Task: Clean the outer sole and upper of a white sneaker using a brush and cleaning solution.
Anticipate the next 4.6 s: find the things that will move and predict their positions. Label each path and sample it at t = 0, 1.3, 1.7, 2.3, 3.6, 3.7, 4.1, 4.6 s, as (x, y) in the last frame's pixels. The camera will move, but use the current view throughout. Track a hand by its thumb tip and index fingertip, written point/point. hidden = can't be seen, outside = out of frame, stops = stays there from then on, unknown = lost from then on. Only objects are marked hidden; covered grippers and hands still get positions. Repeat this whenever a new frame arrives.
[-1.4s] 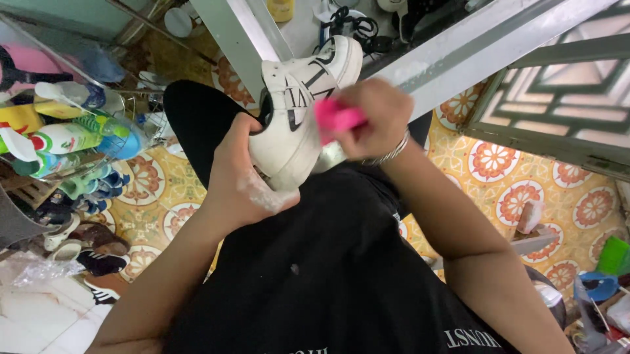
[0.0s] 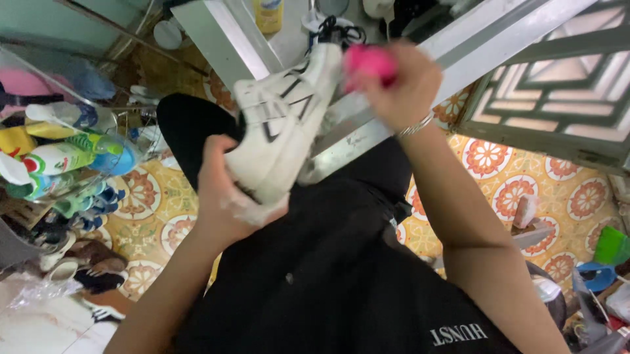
white sneaker with black lettering: (285, 123) (304, 95) (306, 88) (311, 83) (276, 97) (286, 99) (301, 111) (299, 105)
pink scrub brush: (368, 67) outside (598, 82) (517, 45) (359, 29) (388, 17) (390, 85) (348, 93)
black long-handled brush: hidden (406, 7) (419, 91) (403, 29) hidden hidden hidden hidden
left hand: (287, 198)/(243, 151) (281, 169)/(289, 156) (287, 152)/(304, 151) (283, 152)/(299, 151) (274, 163)/(226, 121) (276, 161)/(238, 126) (286, 167)/(255, 128) (292, 171)/(267, 122)
right hand: (367, 72)/(376, 61) (475, 16)/outside (543, 123)/(563, 69) (481, 58)/(492, 31) (353, 47)/(376, 20) (374, 48)/(404, 14) (371, 98)/(391, 58) (341, 111)/(348, 88)

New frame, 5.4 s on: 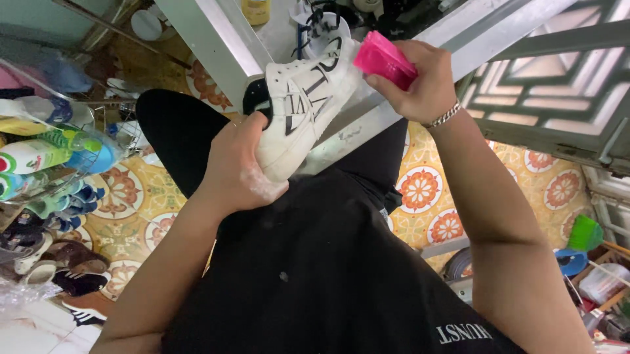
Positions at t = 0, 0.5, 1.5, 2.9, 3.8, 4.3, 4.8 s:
white sneaker with black lettering: (302, 106) (302, 95) (308, 89) (317, 94) (307, 103) stops
pink scrub brush: (384, 61) (354, 97) (330, 136) (412, 80) (417, 87) (421, 86) (407, 100)
left hand: (285, 175)/(270, 128) (300, 164)/(276, 113) (300, 168)/(277, 113) (316, 151)/(326, 60) (366, 113)/(374, 63) stops
right hand: (361, 93)/(372, 70) (342, 117)/(353, 98) (332, 142)/(336, 121) (401, 86)/(414, 67) (392, 99)/(405, 90) (393, 103)/(403, 97) (389, 115)/(401, 106)

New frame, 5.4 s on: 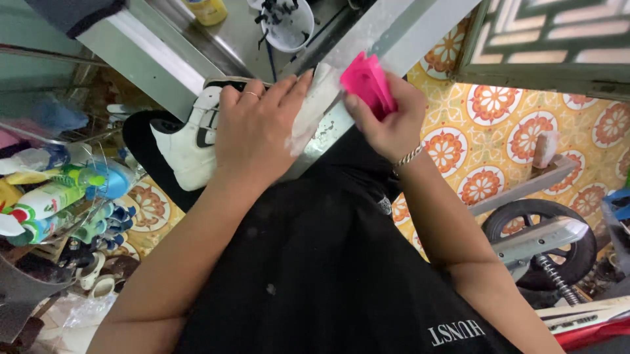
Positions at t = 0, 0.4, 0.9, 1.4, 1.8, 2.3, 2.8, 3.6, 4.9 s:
white sneaker with black lettering: (241, 128) (240, 131) (240, 131) (236, 131) (238, 130) (237, 132) (238, 132) (293, 126) (275, 115)
pink scrub brush: (368, 85) (338, 121) (345, 111) (350, 94) (337, 108) (354, 95) (370, 75) (438, 134) (389, 15)
left hand: (314, 124)/(306, 73) (314, 127)/(306, 72) (313, 131)/(304, 78) (313, 126)/(301, 77) (311, 128)/(300, 80) (315, 130)/(304, 79) (309, 128)/(300, 80) (338, 155)/(340, 115) (303, 126)/(241, 67)
right hand: (343, 110)/(358, 101) (333, 126)/(345, 106) (338, 122)/(354, 107) (338, 109)/(349, 96) (332, 123)/(337, 103) (345, 105)/(353, 89) (348, 97)/(363, 87) (434, 126)/(434, 89) (367, 11)/outside

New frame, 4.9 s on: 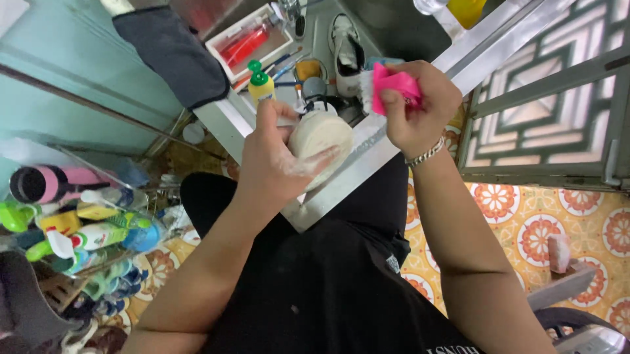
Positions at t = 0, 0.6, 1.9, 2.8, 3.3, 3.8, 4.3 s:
white sneaker with black lettering: (317, 143) (308, 140) (208, 147) (205, 119) (208, 109) (210, 116) (207, 127)
pink scrub brush: (389, 89) (350, 160) (292, 48) stops
white sneaker with black lining: (346, 54) (346, 54) (337, 46) (335, 43) hidden hidden hidden
left hand: (334, 150)/(301, 113) (341, 171)/(334, 147) (195, 165)/(163, 127) (203, 125)/(171, 109) (209, 115)/(177, 107) (213, 120)/(183, 107) (203, 143)/(187, 123)
right hand: (378, 90)/(391, 78) (353, 155)/(357, 141) (331, 51)/(335, 53) (332, 80)/(341, 72) (342, 48)/(342, 45) (332, 118)/(332, 107) (288, 81)/(284, 77)

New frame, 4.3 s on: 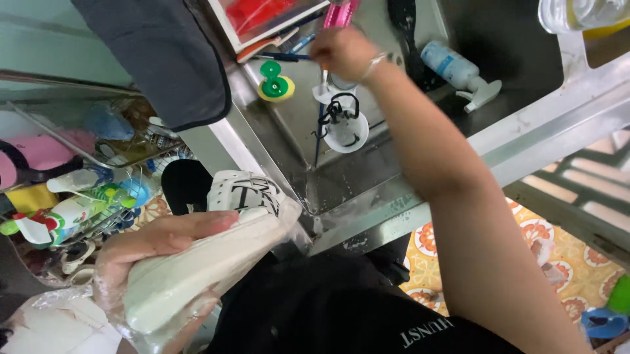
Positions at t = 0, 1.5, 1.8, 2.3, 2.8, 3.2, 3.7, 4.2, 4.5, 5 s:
white sneaker with black lettering: (212, 251) (324, 345) (323, 332) (325, 329) (323, 337) stops
left hand: (206, 293)/(180, 243) (301, 347)/(343, 286) (278, 332)/(340, 271) (282, 330)/(341, 269) (277, 342)/(340, 276) (275, 348)/(336, 283) (279, 346)/(339, 286) (278, 343)/(342, 284) (278, 343)/(339, 286) (278, 336)/(340, 290)
right hand: (320, 60)/(314, 52) (375, 282)/(406, 288) (382, 285)/(407, 288) (374, 279)/(400, 280) (365, 289)/(392, 287) (372, 288)/(395, 285) (380, 280)/(403, 279) (369, 284)/(390, 284) (371, 289)/(395, 290) (376, 283)/(398, 282)

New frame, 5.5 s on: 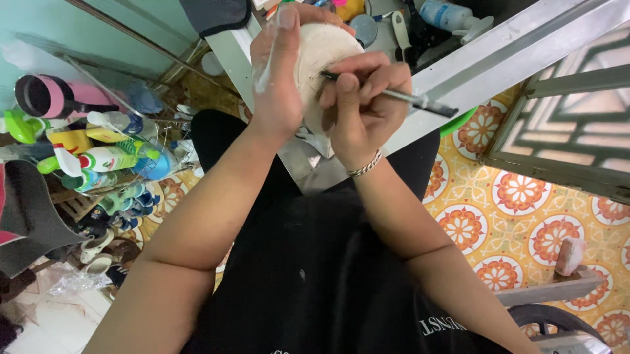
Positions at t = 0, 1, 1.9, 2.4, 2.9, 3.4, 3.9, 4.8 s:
black and clear pen: (390, 93) (389, 99) (390, 95) (393, 94) (394, 91) (387, 94) (395, 89) (404, 57)
left hand: (280, 22)/(329, 35) (284, 19)/(332, 32) (276, 17)/(326, 31) (293, 23)/(338, 37) (291, 21)/(337, 34) (294, 21)/(338, 38) (291, 20)/(337, 37) (304, 10)/(347, 30)
right hand: (348, 77)/(370, 88) (349, 76)/(371, 90) (349, 78)/(369, 90) (358, 74)/(378, 86) (357, 74)/(375, 87) (353, 73)/(371, 87) (360, 70)/(376, 85) (383, 52)/(476, 35)

